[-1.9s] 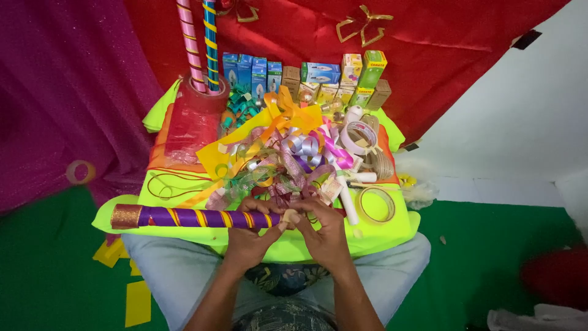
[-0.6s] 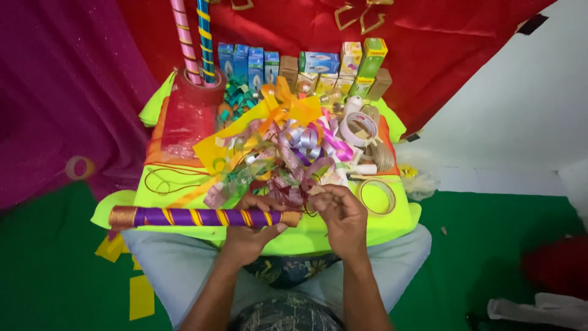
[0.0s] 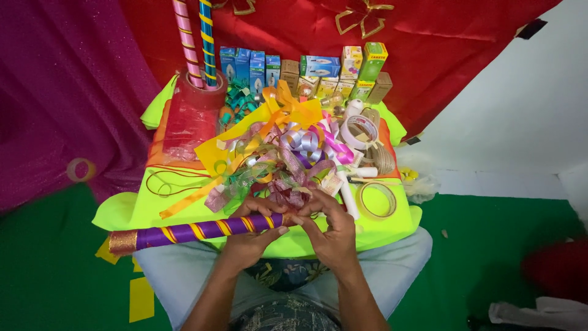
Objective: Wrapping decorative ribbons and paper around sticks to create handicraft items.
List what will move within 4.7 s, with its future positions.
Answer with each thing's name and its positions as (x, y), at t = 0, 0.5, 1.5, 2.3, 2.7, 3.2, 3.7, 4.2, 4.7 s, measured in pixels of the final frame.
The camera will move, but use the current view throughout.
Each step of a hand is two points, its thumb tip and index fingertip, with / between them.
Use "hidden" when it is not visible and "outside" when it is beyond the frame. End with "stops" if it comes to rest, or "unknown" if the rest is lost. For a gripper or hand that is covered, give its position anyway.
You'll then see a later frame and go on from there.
purple stick with yellow spiral ribbon: (202, 231) (203, 222) (220, 171) (214, 166) (208, 173) (208, 176) (205, 181) (200, 182) (200, 178)
left hand: (287, 227)/(271, 215) (284, 234)/(273, 215) (286, 212)/(255, 178) (274, 208)/(250, 176) (277, 209)/(254, 179) (279, 210)/(257, 183) (277, 213)/(245, 179) (272, 210)/(233, 178) (272, 208)/(238, 177)
right hand: (296, 217)/(310, 188) (292, 221)/(300, 188) (292, 205)/(304, 196) (290, 210)/(288, 208) (286, 210)/(287, 210) (284, 209)/(287, 209) (287, 209)/(300, 193) (294, 208)/(294, 205) (278, 215)/(278, 204)

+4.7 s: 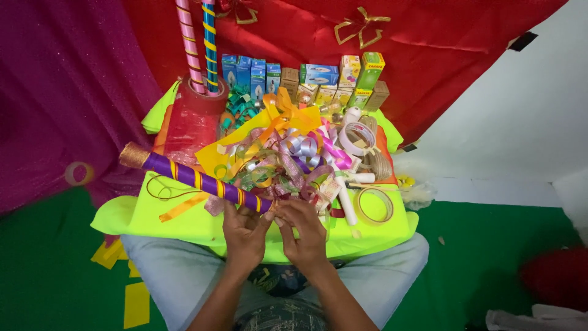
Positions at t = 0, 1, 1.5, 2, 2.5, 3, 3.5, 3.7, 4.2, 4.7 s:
purple stick with yellow spiral ribbon: (202, 181) (215, 178) (210, 176) (227, 172) (233, 169) (288, 180) (296, 210) (298, 217) (316, 229) (317, 232)
left hand: (273, 212)/(239, 181) (270, 214)/(252, 184) (270, 208)/(248, 186) (245, 190)/(249, 179) (261, 191)/(247, 184) (294, 220)/(277, 206) (289, 221)/(296, 221) (292, 228)/(298, 224) (310, 249)/(302, 258) (314, 251)/(307, 261)
right hand: (278, 218)/(278, 208) (280, 222)/(285, 204) (282, 221)/(283, 206) (285, 217)/(285, 206) (280, 222)/(277, 210) (297, 211)/(293, 195) (297, 211)/(296, 201) (307, 206)/(300, 197) (318, 209)/(316, 204) (319, 208)/(312, 207)

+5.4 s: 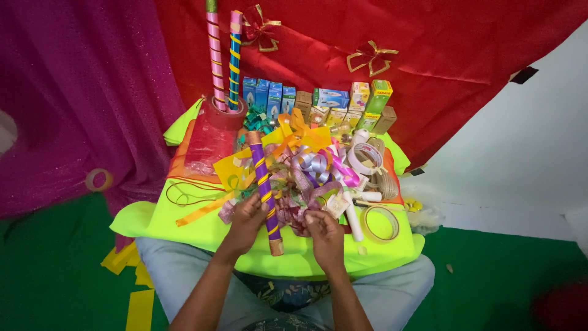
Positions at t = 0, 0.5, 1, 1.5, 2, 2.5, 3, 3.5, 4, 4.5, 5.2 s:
purple stick with yellow spiral ribbon: (265, 192) (276, 200) (279, 204) (280, 206) (269, 206) (262, 206) stops
left hand: (269, 204)/(276, 190) (277, 212)/(281, 196) (273, 210)/(278, 194) (274, 214)/(279, 195) (274, 216)/(270, 194) (265, 206)/(266, 207) (267, 211)/(274, 198) (268, 211)/(271, 205) (268, 212)/(272, 206) (270, 213)/(268, 212) (274, 215)/(271, 211)
right hand: (308, 218)/(305, 214) (303, 221)/(300, 218) (302, 223)/(298, 219) (300, 223)/(299, 220) (300, 222)/(296, 221) (296, 234)/(299, 217) (301, 229)/(302, 221) (303, 229)/(304, 218) (301, 229)/(301, 222) (300, 234)/(299, 222) (300, 233)/(298, 231)

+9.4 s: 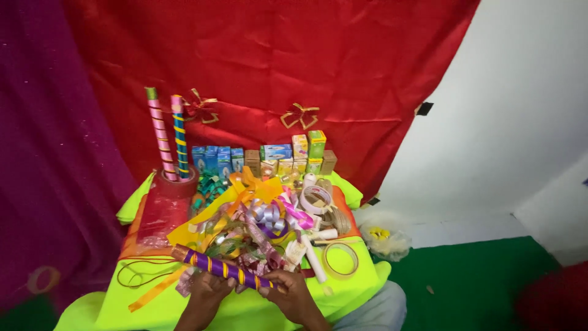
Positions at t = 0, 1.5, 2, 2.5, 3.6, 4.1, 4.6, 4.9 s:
purple stick with yellow spiral ribbon: (226, 269) (225, 274) (226, 272) (227, 269) (225, 269) (223, 267) (224, 268) (203, 242)
left hand: (236, 280)/(232, 269) (241, 283)/(237, 273) (240, 279)/(237, 275) (240, 278)/(240, 275) (244, 282)/(240, 272) (236, 277)/(232, 262) (233, 277)/(231, 268) (220, 252)/(216, 241)
right hand: (260, 289)/(260, 284) (265, 288)/(261, 284) (265, 289)/(263, 284) (269, 286)/(262, 286) (268, 285)/(262, 286) (269, 286)/(262, 278) (268, 285)/(263, 281) (283, 272)/(265, 273)

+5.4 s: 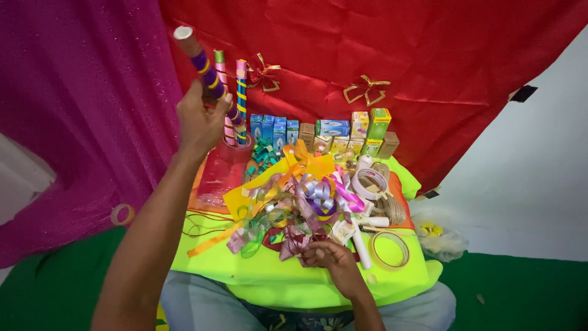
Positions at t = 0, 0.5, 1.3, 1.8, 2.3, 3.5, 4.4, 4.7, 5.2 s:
purple stick with yellow spiral ribbon: (213, 83) (238, 96) (238, 100) (230, 96) (232, 95) (236, 98) stops
left hand: (229, 96)/(218, 86) (243, 106)/(235, 97) (243, 113)/(235, 105) (238, 111)/(225, 100) (240, 111)/(225, 93) (294, 210)/(295, 196) (236, 200)/(235, 196) (258, 204)/(258, 199) (300, 232)/(301, 230)

